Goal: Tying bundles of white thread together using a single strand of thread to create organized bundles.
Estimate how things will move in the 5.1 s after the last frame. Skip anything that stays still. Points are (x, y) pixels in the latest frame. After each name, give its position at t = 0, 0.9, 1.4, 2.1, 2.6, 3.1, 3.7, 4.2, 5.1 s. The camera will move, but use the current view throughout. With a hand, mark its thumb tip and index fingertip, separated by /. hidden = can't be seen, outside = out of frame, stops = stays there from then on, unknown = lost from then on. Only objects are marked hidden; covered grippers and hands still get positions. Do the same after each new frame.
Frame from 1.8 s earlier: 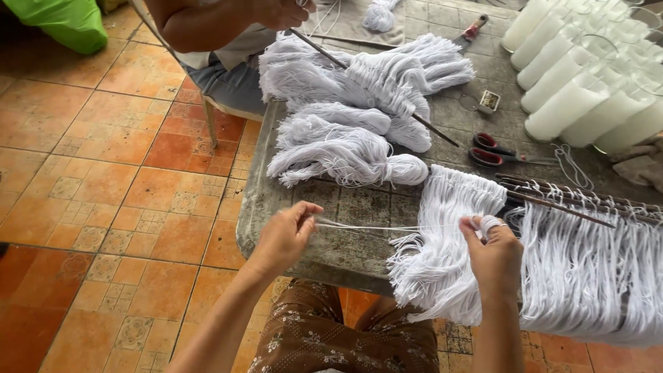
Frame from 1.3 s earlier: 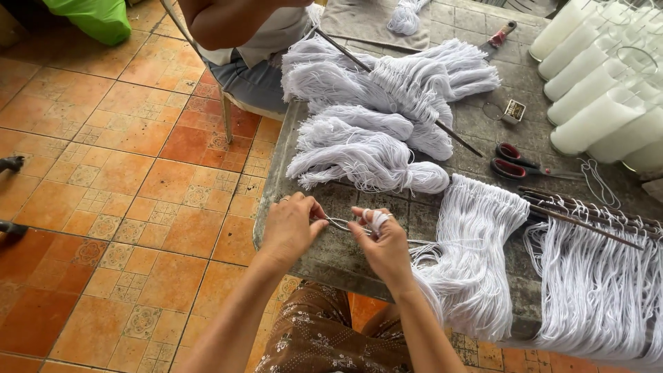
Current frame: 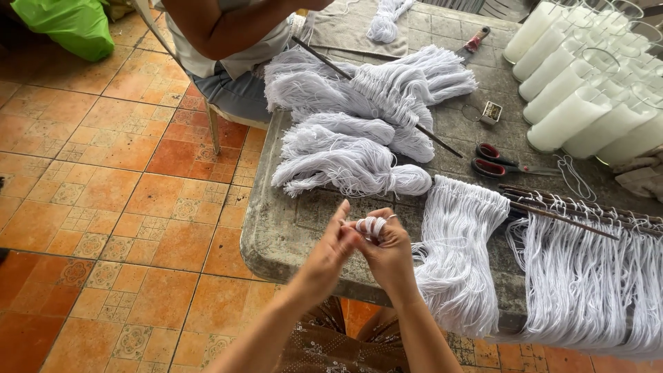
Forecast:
small bunch of looped white threads: (372, 227) (517, 238) (516, 239) (418, 224) (436, 250) (440, 247) (436, 246) (432, 251) (425, 253)
single white thread strand: (352, 225) (401, 223) (395, 217) (370, 232) (366, 267) (407, 253) (401, 257) stops
left hand: (357, 231)/(348, 208) (322, 223)/(324, 223) (316, 212)/(318, 215) (360, 244)/(359, 250) (383, 250)/(388, 247) (410, 261)/(400, 253) (411, 266)/(395, 257) (390, 253)/(387, 251) (406, 259)/(411, 248)
right hand: (344, 233)/(349, 229) (479, 219)/(488, 223) (496, 223)/(496, 229) (379, 236)/(381, 229) (396, 261)/(396, 253) (408, 255)/(407, 246) (411, 252)/(410, 252) (412, 258)/(408, 258) (411, 259)/(403, 259)

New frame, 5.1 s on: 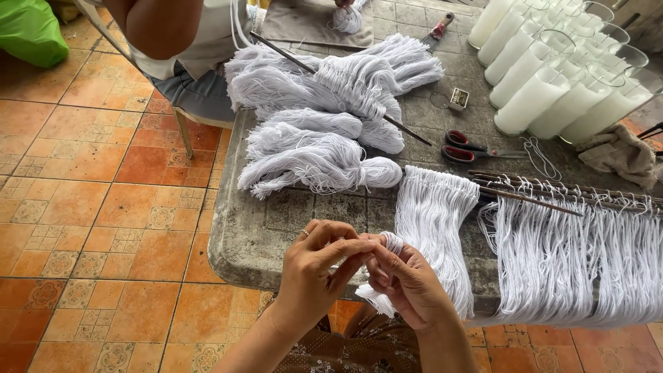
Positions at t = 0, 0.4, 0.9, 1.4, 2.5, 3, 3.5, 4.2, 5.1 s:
small bunch of looped white threads: (392, 245) (383, 244) (398, 251) (399, 255) (387, 266) (399, 250) (397, 249) (406, 251) (407, 258)
single white thread strand: (367, 249) (365, 255) (356, 246) (357, 243) (377, 228) (371, 229) (369, 233) (371, 240) (369, 254)
left hand: (369, 253)/(372, 241) (355, 247)/(353, 247) (346, 236)/(344, 230) (345, 234)/(341, 230) (380, 247)/(376, 247) (369, 245)/(369, 248) (371, 252)/(368, 252) (361, 245)/(365, 239) (365, 255)/(369, 260)
right hand: (378, 251)/(371, 252) (372, 248)/(370, 261) (367, 251)/(367, 256) (372, 252)/(367, 253) (388, 240)/(376, 232) (382, 242)/(370, 246) (376, 245)/(373, 244) (381, 250)/(379, 252) (381, 249)/(387, 247)

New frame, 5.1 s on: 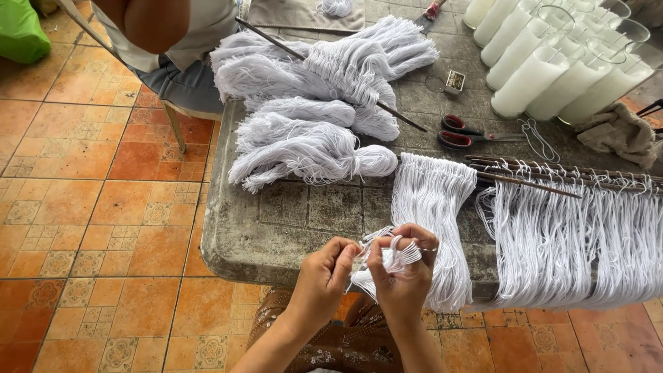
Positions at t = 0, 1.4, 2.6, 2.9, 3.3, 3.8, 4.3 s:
small bunch of looped white threads: (402, 256) (384, 248) (396, 247) (389, 247) (395, 245) (382, 255) (377, 265)
single white thread strand: (363, 252) (367, 250) (368, 244) (364, 242) (363, 244) (346, 258) (345, 258)
left hand: (358, 254)/(363, 259) (352, 266)/(351, 278) (351, 259)/(351, 259) (340, 250)/(341, 253) (355, 258)/(356, 257) (331, 244)/(334, 253) (330, 245)/(331, 254)
right hand: (374, 246)/(381, 244) (408, 225)/(378, 208) (366, 255)/(369, 218) (355, 261)/(362, 218) (361, 253)/(373, 213) (352, 272)/(353, 243) (356, 280)/(353, 279)

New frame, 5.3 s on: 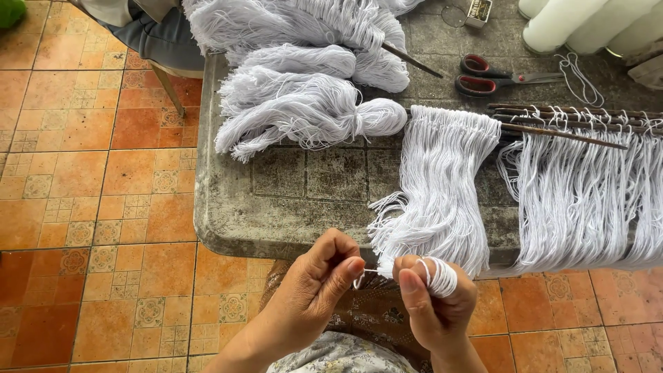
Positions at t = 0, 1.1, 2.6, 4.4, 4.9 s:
small bunch of looped white threads: (441, 278) (378, 239) (390, 230) (405, 140) (467, 237)
single white thread strand: (370, 271) (326, 251) (361, 221) hidden hidden
left hand: (359, 264)/(354, 275) (292, 243)/(289, 252) (340, 234)/(325, 245) (353, 137)/(355, 131) (349, 132)/(348, 127)
right hand: (403, 275)/(407, 297) (344, 242)/(344, 242) (414, 193)/(399, 181) (372, 130)/(376, 133) (472, 207)/(455, 191)

